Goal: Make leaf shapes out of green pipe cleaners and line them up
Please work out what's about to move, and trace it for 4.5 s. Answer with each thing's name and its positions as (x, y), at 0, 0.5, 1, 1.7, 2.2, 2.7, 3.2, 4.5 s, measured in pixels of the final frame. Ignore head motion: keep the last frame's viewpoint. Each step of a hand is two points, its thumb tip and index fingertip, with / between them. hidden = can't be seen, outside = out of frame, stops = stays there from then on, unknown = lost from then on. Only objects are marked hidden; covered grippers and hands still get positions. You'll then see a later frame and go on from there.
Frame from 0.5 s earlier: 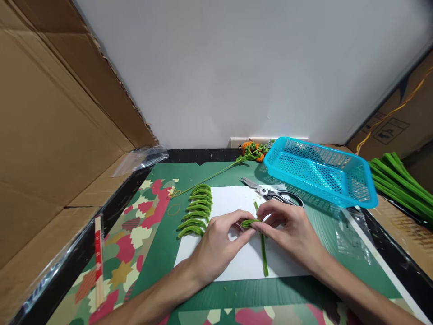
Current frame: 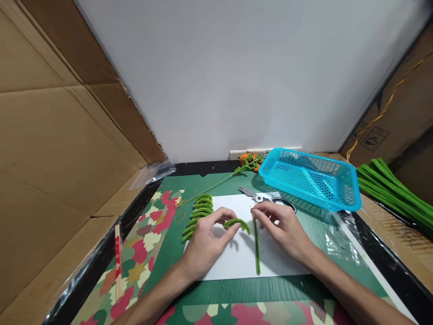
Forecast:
curved green pipe cleaner leaf: (237, 222) (199, 250) (198, 245) (193, 240) stops
green pipe cleaner length: (256, 243) (256, 243) (248, 243) (247, 219) (259, 202) (247, 203) (248, 220) (252, 220)
left hand: (237, 222)/(237, 223) (191, 253)/(198, 247) (188, 248)/(196, 240) (239, 243)/(258, 235) unknown
right hand: (254, 212)/(251, 218) (250, 231)/(255, 240) (255, 233)/(249, 238) (251, 219)/(248, 220) (264, 190)/(258, 190) (253, 201)/(240, 207) (249, 209)/(237, 205) (260, 204)/(246, 204)

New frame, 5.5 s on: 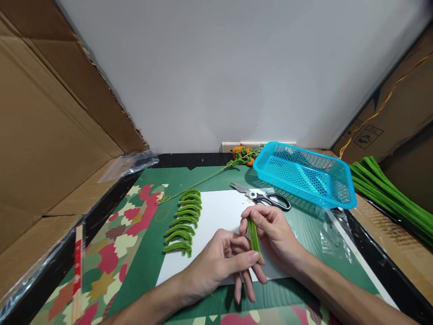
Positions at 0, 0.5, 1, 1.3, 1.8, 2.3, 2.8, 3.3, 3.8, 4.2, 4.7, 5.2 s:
green pipe cleaner length: (254, 237) (252, 240) (252, 243) (252, 235) (232, 222) (218, 211) (204, 200) (195, 198) (201, 204) (217, 219) (220, 223) (212, 220)
black and white scissors: (260, 197) (260, 197) (260, 197) (260, 197) (260, 201) (260, 190) (248, 222) (241, 235) (237, 240) stops
left hand: (263, 254)/(261, 267) (260, 246)/(263, 253) (264, 260)/(261, 259) (258, 240)/(260, 242) (236, 212)/(242, 221) (225, 199)/(226, 201) (206, 193)/(209, 196) (200, 193)/(196, 198) (207, 197)/(205, 202) (222, 209)/(222, 212) (225, 211)/(225, 217) (222, 218)/(226, 212)
right hand: (250, 211)/(239, 216) (248, 211)/(237, 217) (244, 218)/(239, 226) (254, 208)/(246, 216) (269, 210)/(264, 195) (266, 202)/(267, 189) (247, 251)/(237, 227) (263, 240)/(231, 251) (265, 243)/(230, 260) (265, 253)/(231, 254) (256, 264)/(229, 254) (237, 274)/(228, 246)

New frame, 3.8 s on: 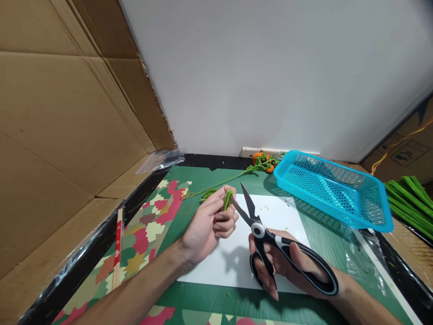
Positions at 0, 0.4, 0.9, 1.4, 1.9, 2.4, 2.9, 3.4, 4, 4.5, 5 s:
green pipe cleaner length: (227, 200) (241, 216) (244, 220) (239, 216) (244, 217) (243, 221) (243, 221) (243, 219) stops
black and white scissors: (266, 237) (265, 239) (265, 239) (267, 239) (264, 248) stops
left hand: (233, 194)/(231, 199) (246, 207)/(245, 211) (249, 210)/(248, 215) (250, 215)/(250, 211) (248, 210)/(245, 212) (252, 216)/(243, 219) (251, 215)/(244, 219) (250, 213)/(250, 219) stops
right hand: (293, 245)/(253, 257) (292, 255)/(253, 252) (282, 263)/(251, 252) (262, 270)/(251, 244) (255, 285)/(249, 245) (267, 303)/(253, 264) (267, 306)/(254, 263) (261, 302)/(247, 255) (267, 298)/(249, 246) (257, 285)/(249, 244) (266, 293)/(249, 252)

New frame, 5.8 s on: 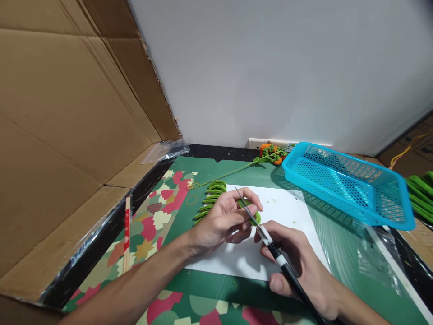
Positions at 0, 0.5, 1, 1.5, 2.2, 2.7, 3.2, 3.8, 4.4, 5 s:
green pipe cleaner length: (250, 209) (252, 210) (255, 218) (253, 212) (255, 209) (235, 190) (230, 190) stops
black and white scissors: (271, 245) (272, 246) (274, 257) (278, 250) (303, 210) (292, 213) (285, 215) (283, 214) (282, 217) (283, 220)
left hand: (262, 207)/(257, 210) (264, 208)/(259, 211) (269, 219)/(263, 222) (262, 210)/(258, 213) (267, 204)/(263, 212) (246, 185)/(243, 194) (241, 184)/(242, 187) stops
right hand: (269, 285)/(258, 233) (275, 283)/(271, 258) (268, 297)/(271, 278) (268, 284)/(267, 267) (288, 214)/(288, 195) (292, 217)/(283, 200) (284, 218)/(277, 204) (284, 218)/(276, 206) (275, 224)/(271, 216) (272, 236)/(280, 237)

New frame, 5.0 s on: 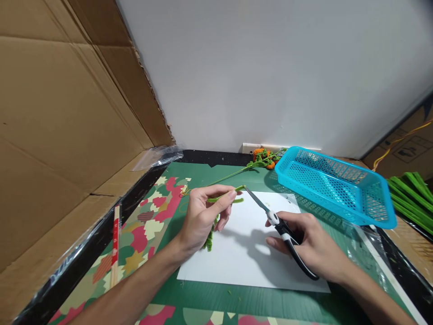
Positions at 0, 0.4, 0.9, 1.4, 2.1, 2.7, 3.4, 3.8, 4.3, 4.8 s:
green pipe cleaner length: (225, 198) (222, 201) (221, 202) (222, 199) (239, 208) (224, 198) (224, 200) (224, 200) (223, 200) (225, 197)
black and white scissors: (278, 225) (275, 223) (271, 229) (272, 227) (292, 209) (285, 215) (283, 216) (281, 216) (279, 216) (281, 226)
left hand: (237, 193)/(239, 194) (239, 191)/(236, 196) (241, 191)/(235, 194) (240, 190)/(233, 194) (256, 206)/(250, 208) (239, 193)/(238, 200) (238, 194)/(235, 203) stops
right hand: (267, 241)/(275, 241) (275, 232)/(264, 221) (262, 240)/(266, 242) (258, 250)/(265, 239) (267, 220)/(272, 207) (302, 228)/(276, 202) (301, 228)/(276, 205) (301, 228)/(276, 204) (296, 230)/(272, 205) (269, 250)/(264, 236)

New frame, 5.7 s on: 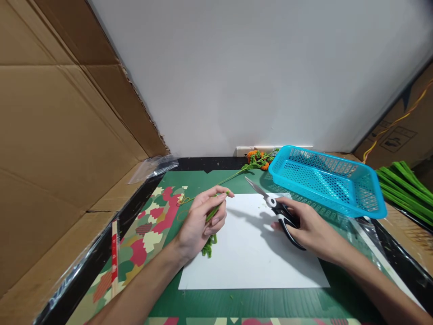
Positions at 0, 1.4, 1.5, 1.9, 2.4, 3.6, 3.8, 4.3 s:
green pipe cleaner length: (212, 214) (251, 232) (253, 233) (254, 232) (243, 237) (261, 221) (259, 220) (262, 223)
black and white scissors: (277, 208) (272, 206) (271, 207) (270, 207) (271, 201) stops
left hand: (228, 193)/(230, 198) (257, 231)/(258, 205) (258, 236)/(259, 205) (255, 228)/(257, 204) (236, 217)/(240, 194) (255, 216)/(251, 229) (255, 218)/(253, 230) (262, 222)/(263, 240)
right hand: (274, 221)/(267, 205) (286, 213)/(273, 197) (285, 213)/(272, 200) (286, 213)/(271, 203) (242, 254)/(239, 256) (263, 218)/(260, 229) (267, 225)/(260, 230) (261, 226)/(256, 221)

